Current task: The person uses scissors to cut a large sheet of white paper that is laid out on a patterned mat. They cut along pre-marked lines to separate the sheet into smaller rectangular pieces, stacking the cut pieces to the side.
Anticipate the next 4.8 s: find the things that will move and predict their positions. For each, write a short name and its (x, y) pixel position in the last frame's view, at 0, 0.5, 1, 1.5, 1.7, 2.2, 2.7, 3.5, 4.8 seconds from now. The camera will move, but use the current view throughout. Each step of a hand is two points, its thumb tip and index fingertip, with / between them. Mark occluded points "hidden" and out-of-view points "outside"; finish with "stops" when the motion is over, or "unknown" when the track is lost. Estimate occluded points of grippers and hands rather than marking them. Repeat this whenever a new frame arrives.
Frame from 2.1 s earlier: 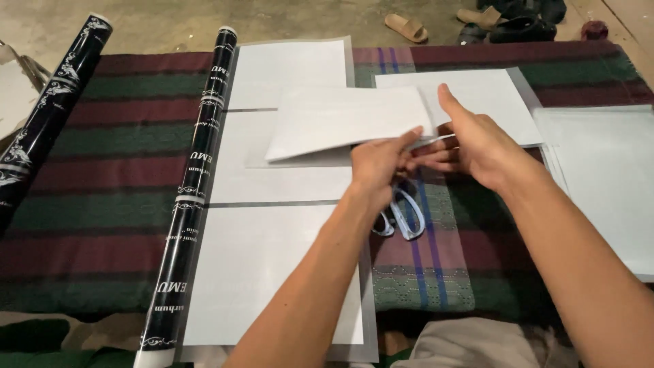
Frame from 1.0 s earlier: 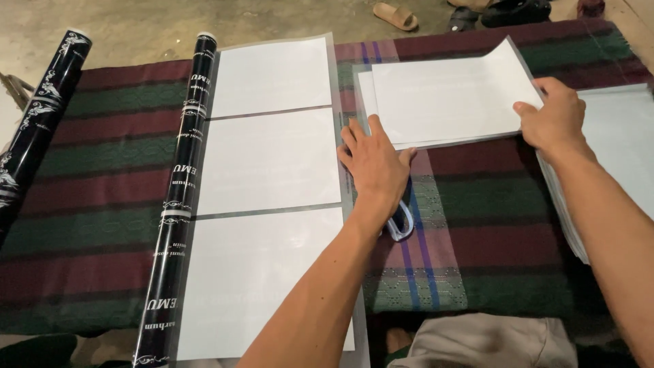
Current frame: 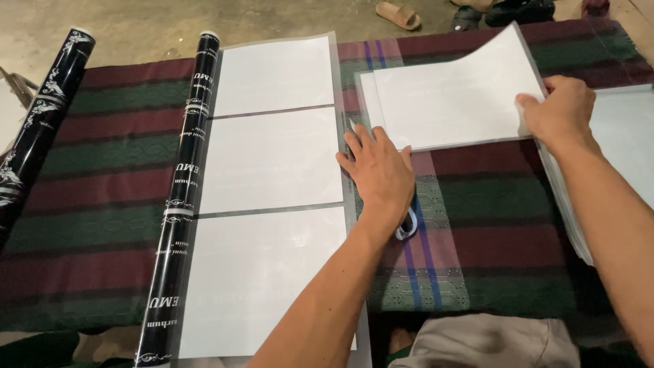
blue-handled scissors: (407, 223) (407, 223) (407, 223) (407, 223) (407, 223) (407, 223) (407, 223) (407, 223) (367, 192)
cut white laminated sheet: (455, 98) (472, 103) (460, 123) (464, 137) (524, 131) (638, 177) (631, 180) (621, 178) (606, 186)
cut white laminated sheet: (445, 106) (457, 111) (458, 126) hidden hidden hidden hidden hidden hidden
left hand: (404, 149)/(379, 139) (397, 140)/(375, 137) (441, 141)/(450, 178) (418, 150)/(414, 136) (469, 152)/(468, 136) (563, 195)/(563, 188) (568, 197)/(555, 180) (571, 197)/(551, 181) (350, 192)/(339, 188)
right hand: (520, 96)/(533, 93) (535, 106)/(566, 94) (491, 151)/(512, 149) (545, 167)/(547, 158) (613, 178)/(615, 167) outside outside outside (379, 224)/(393, 213)

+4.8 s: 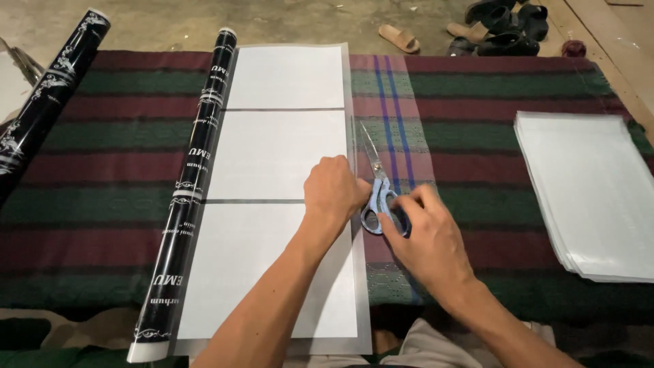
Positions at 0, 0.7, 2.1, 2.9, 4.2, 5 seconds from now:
blue-handled scissors: (379, 182) (380, 178) (358, 137) stops
left hand: (354, 187)/(343, 184) (349, 168)/(345, 181) (351, 161)/(344, 179) (343, 165)/(345, 168) (283, 158)/(246, 132) (198, 187)/(196, 163)
right hand: (381, 218)/(394, 208) (378, 194)/(372, 203) (345, 176)/(361, 168) (351, 178)/(359, 172) stops

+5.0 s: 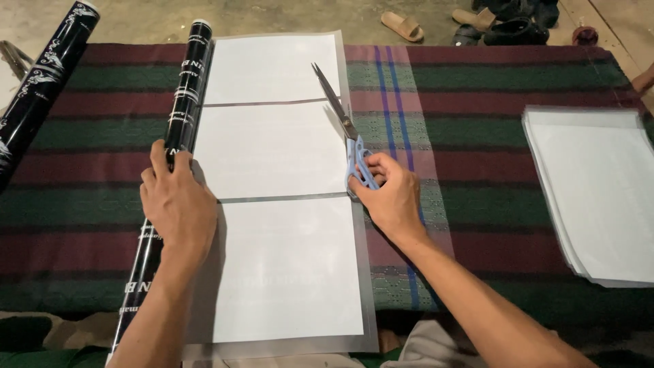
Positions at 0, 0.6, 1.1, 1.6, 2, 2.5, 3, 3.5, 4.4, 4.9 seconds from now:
blue-handled scissors: (352, 136) (366, 132) (428, 96) (432, 105) (429, 109) (439, 91) (447, 105) (449, 106) (452, 109) (463, 112)
black printed roll with white-panelled sheet unrolled: (262, 174) (272, 170) (332, 144) (333, 150) (325, 152) (335, 141) (332, 140) (333, 136) (330, 118) (330, 108)
left hand: (192, 189)/(189, 164) (189, 179)/(174, 130) (251, 162)/(231, 105) (237, 155)/(220, 126) (221, 170)/(203, 133) (238, 154)/(222, 115) (242, 170)/(210, 117) (235, 171)/(207, 130) stops
right hand: (353, 180)/(359, 170) (362, 174)/(368, 165) (419, 136)/(429, 125) (425, 142)/(435, 133) (423, 144)/(434, 137) (436, 128)/(447, 118) (437, 142)/(448, 140) (441, 145)/(454, 138) (446, 148)/(458, 141) (451, 151)/(463, 146)

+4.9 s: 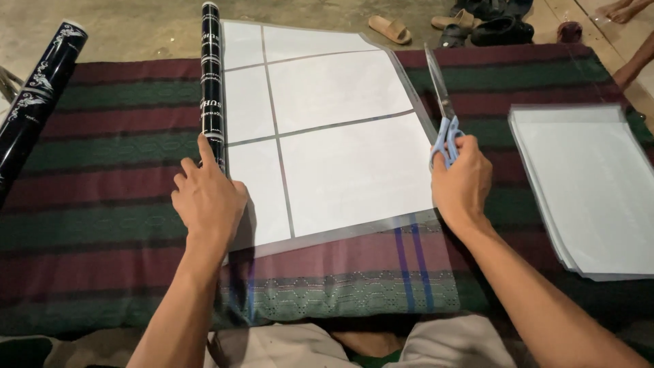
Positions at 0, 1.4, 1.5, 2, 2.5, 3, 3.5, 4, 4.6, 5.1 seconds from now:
blue-handled scissors: (448, 116) (434, 110) (437, 109) (437, 110) (440, 110) (443, 109) (442, 110) (435, 112) stops
black printed roll with white-panelled sheet unrolled: (317, 118) (306, 107) (307, 106) (303, 107) (301, 104) (298, 105) (300, 106) (289, 108) stops
left hand: (229, 187)/(200, 143) (216, 176)/(189, 134) (217, 177)/(188, 135) (211, 183)/(186, 142) (210, 181)/(176, 134) (262, 176)/(236, 127) (207, 159)/(193, 133) (178, 181)/(155, 139) (182, 171)/(152, 136) (173, 164)/(155, 133)
right hand: (438, 154)/(450, 148) (430, 146)/(441, 140) (431, 148)/(442, 142) (434, 151)/(443, 141) (434, 149)/(445, 140) (433, 142)/(446, 138) (431, 145)/(443, 141) (429, 151)/(439, 143) stops

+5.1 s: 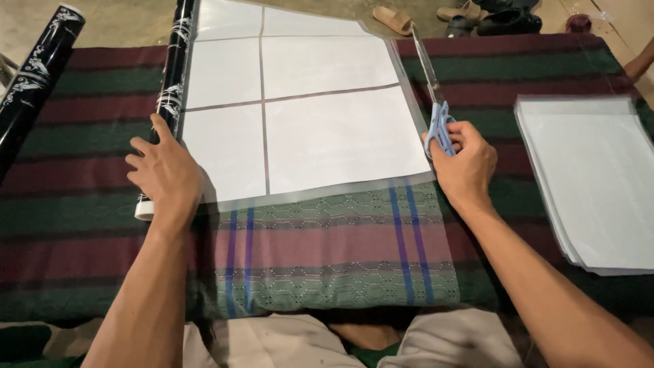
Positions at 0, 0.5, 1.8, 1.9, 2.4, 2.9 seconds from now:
left hand: (170, 152)/(152, 120) (173, 155)/(149, 118) (338, 160)/(340, 136) (370, 179)/(371, 152) (402, 191)/(401, 157) (416, 178)/(408, 155)
right hand: (430, 142)/(440, 133) (430, 143)/(440, 132) (429, 142)/(438, 134) (426, 141)/(439, 134) (421, 137)/(428, 130) (417, 138)/(429, 135)

